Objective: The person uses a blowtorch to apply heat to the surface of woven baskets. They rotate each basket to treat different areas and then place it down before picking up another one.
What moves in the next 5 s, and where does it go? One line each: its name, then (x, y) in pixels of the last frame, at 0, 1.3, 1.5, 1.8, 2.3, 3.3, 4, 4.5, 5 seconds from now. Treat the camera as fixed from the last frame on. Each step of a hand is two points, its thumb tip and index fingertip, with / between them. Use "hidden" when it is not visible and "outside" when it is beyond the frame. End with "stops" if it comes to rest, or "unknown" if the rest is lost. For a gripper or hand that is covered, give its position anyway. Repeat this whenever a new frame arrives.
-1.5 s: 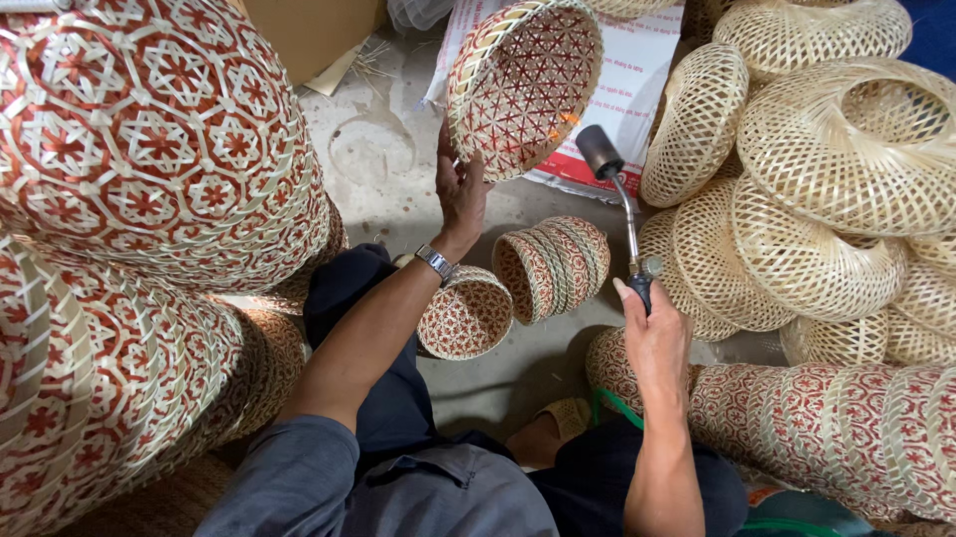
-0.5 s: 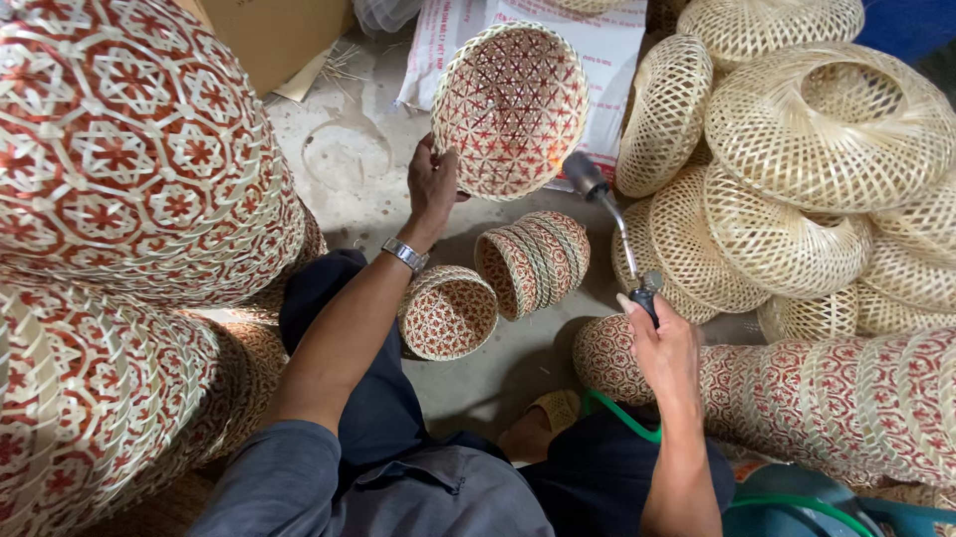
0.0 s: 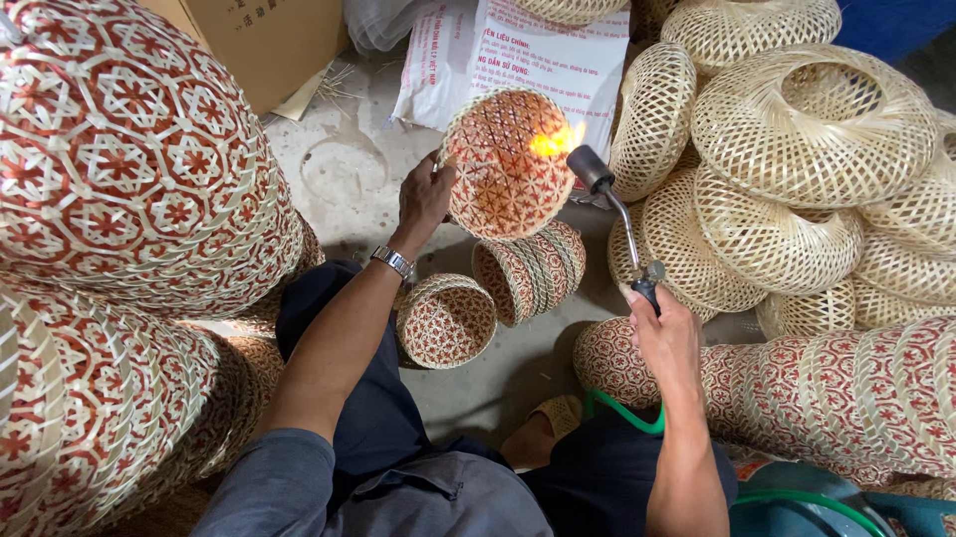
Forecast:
gas blowtorch with green hose: (626, 228) (580, 267) (567, 282) (636, 256) (759, 282) (716, 278) (717, 274) (682, 257) (592, 239)
small red-patterned woven basket: (508, 164) (543, 227) (543, 211) (508, 228) (536, 209) (672, 355) (653, 348) stops
small red-patterned woven basket: (447, 321) (447, 321) (447, 321) (447, 321) (447, 321) (447, 321) (451, 314) (449, 311) (469, 310)
left hand: (451, 158)/(451, 156) (499, 280)/(490, 228) (508, 274)/(483, 228) (494, 270)/(468, 224) (518, 253)/(495, 201) (651, 351)/(649, 369) (500, 329)/(491, 307) (446, 262)/(457, 270) (502, 299)/(493, 299)
right hand: (629, 295)/(628, 299) (599, 317)/(611, 318) (591, 329)/(597, 331) (648, 320)/(641, 316) (734, 337)/(724, 347) (718, 357)/(717, 352) (706, 338)/(697, 340) (671, 313)/(665, 320) (569, 315)/(600, 310)

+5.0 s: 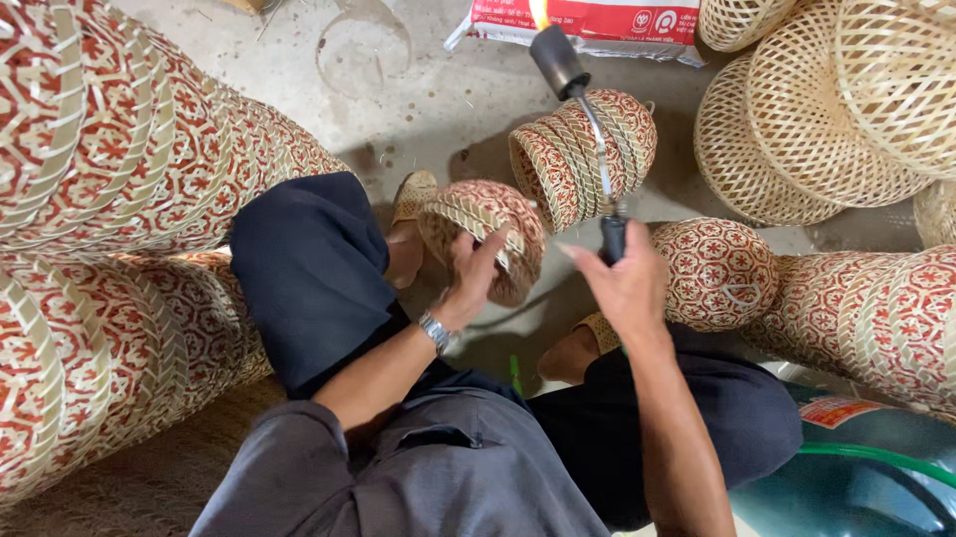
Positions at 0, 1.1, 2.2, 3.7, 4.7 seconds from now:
gas blowtorch with green hose: (600, 149) (646, 163) (623, 184) (594, 153) (561, 187)
small red-patterned woven basket: (482, 239) (491, 212) (458, 32) (451, 55) (451, 34)
left hand: (500, 230)/(496, 228) (454, 240)/(472, 209) outside (384, 6)/(385, 50) (367, 16)/(383, 3)
right hand: (569, 250)/(611, 242) (630, 233)/(637, 251) (645, 276)/(642, 292) (618, 235)/(616, 235) (595, 255)/(602, 273)

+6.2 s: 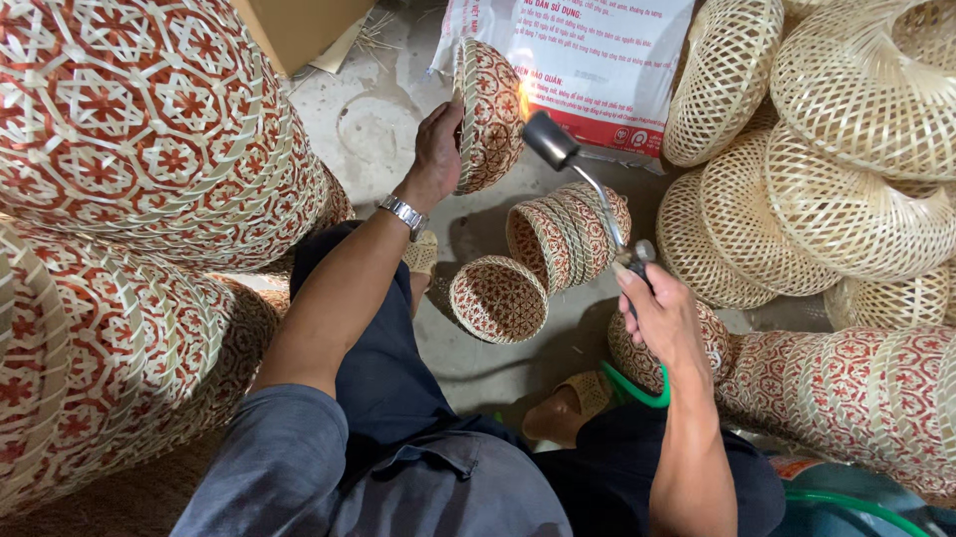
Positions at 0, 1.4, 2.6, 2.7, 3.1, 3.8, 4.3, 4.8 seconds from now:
gas blowtorch with green hose: (606, 209) (654, 230) (683, 165) (678, 164) (669, 183) (571, 228) (593, 234) (597, 192)
small red-patterned woven basket: (487, 116) (494, 113) (569, 180) (570, 196) (563, 263) (547, 129) (518, 89) (538, 116)
left hand: (452, 96)/(476, 105) (509, 183)/(494, 177) (550, 262)/(556, 252) (553, 280)/(566, 265) (540, 215)/(530, 199) (489, 168)/(476, 147) (467, 160)/(443, 123) (488, 174)/(472, 158)
right hand: (622, 275)/(615, 281) (668, 290)/(662, 310) (623, 228)/(638, 240) (626, 233)/(644, 245) (637, 261)/(654, 266) (593, 290)/(600, 282) (599, 296)/(610, 294) (593, 248)/(603, 253)

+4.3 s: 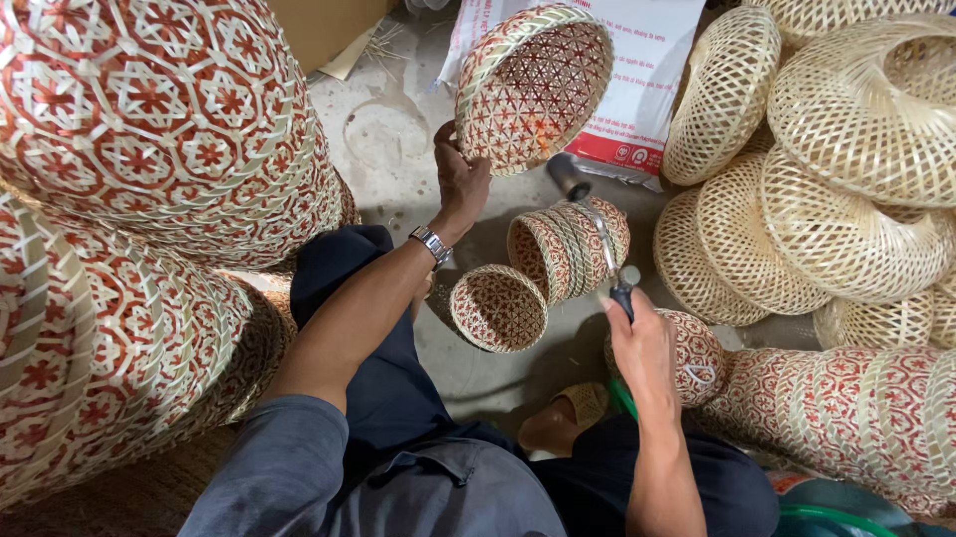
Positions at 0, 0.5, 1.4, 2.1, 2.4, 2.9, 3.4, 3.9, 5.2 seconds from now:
gas blowtorch with green hose: (603, 239) (609, 197) (668, 239) (628, 254) (711, 269) (617, 277) (712, 266) (682, 272) (765, 298)
small red-patterned woven basket: (533, 90) (551, 118) (556, 144) (564, 176) (562, 235) (542, 199) (553, 169) (540, 123) (702, 331)
left hand: (478, 159)/(456, 121) (499, 173)/(483, 157) (497, 159)/(495, 151) (510, 181)/(505, 135) (516, 272)/(528, 217) (512, 239)/(517, 216) (536, 222)/(525, 188) (460, 103)/(468, 111) (650, 299)/(665, 303)
right hand: (607, 301)/(618, 300) (603, 253)/(612, 258) (655, 302)/(658, 315) (633, 323)/(631, 321) (693, 332)/(688, 343) (628, 319)/(641, 322) (702, 328)/(694, 338) (693, 343)/(681, 350) (741, 372)/(728, 381)

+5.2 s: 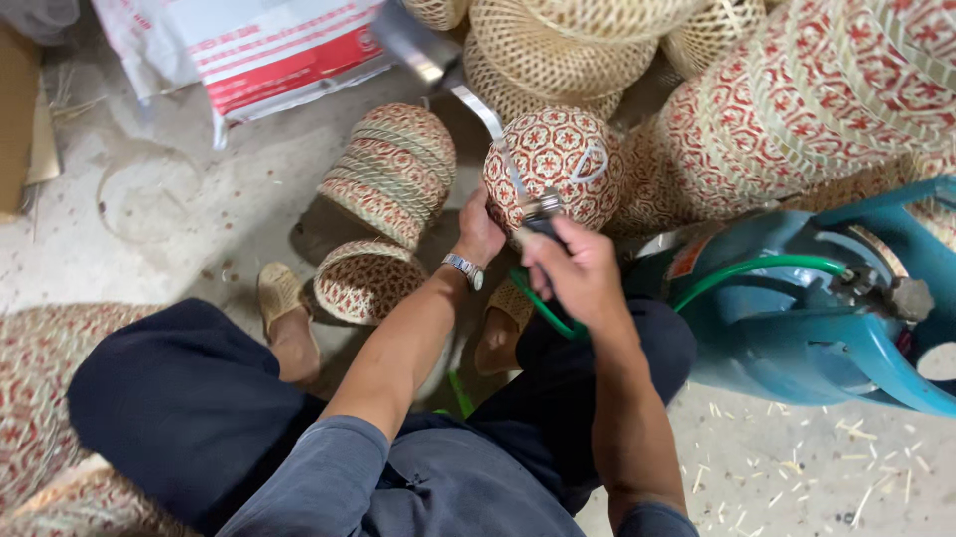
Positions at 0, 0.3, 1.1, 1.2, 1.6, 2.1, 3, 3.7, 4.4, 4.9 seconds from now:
gas blowtorch with green hose: (500, 149) (493, 137) (520, 135) (514, 126) (465, 144) (442, 174) (382, 178) (348, 195) (349, 203) (352, 172)
small red-patterned woven basket: (553, 172) (559, 191) (551, 216) stops
small red-patterned woven basket: (369, 282) (369, 282) (369, 282) (371, 289) (381, 285) (296, 205) (189, 148) (158, 122) (156, 119) (179, 145)
left hand: (484, 184)/(499, 176) (512, 200)/(518, 205) (464, 265)/(441, 241) (416, 284)/(382, 283) (342, 249)/(352, 246) (273, 252)/(259, 227) outside/(44, 165) outside/(22, 145) outside/(34, 151) (20, 172)/(66, 194)
right hand: (529, 239)/(528, 253) (527, 235)/(524, 232) (535, 227)/(531, 234) (528, 223)/(523, 229) (492, 231)/(494, 241) (480, 241)/(483, 257) (449, 253)/(453, 261) (419, 268)/(428, 279) (411, 274)/(415, 283) (413, 236)/(420, 245)

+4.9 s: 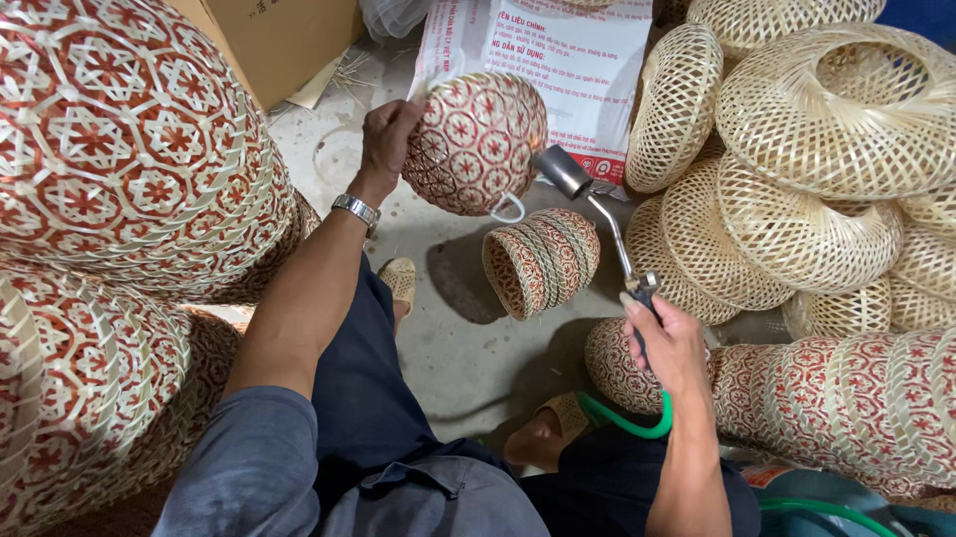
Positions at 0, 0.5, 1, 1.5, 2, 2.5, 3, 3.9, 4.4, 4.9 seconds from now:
gas blowtorch with green hose: (615, 239) (562, 238) (586, 250) (618, 239) (555, 254) (636, 224) (601, 248) (623, 217) (597, 171) (579, 174)
small red-patterned woven basket: (474, 143) (471, 131) (466, 129) (471, 134) (467, 133) (464, 179) (462, 137) (474, 110) (510, 147) (514, 159)
left hand: (418, 103)/(418, 129) (424, 113)/(436, 120) (408, 110)/(430, 103) (400, 104)/(417, 108) (411, 109)/(425, 108) (411, 115)/(423, 127) (393, 97)/(410, 104) (472, 187)/(474, 193) (488, 231)/(495, 229) (497, 239)/(494, 237)
right hand: (627, 305)/(620, 315) (590, 309)/(583, 310) (595, 314)/(589, 317) (637, 301)/(629, 304) (592, 316)/(584, 317) (656, 285)/(651, 298) (630, 311)/(624, 322) (634, 286)/(630, 298) (609, 233)/(609, 241) (588, 238)/(590, 250)

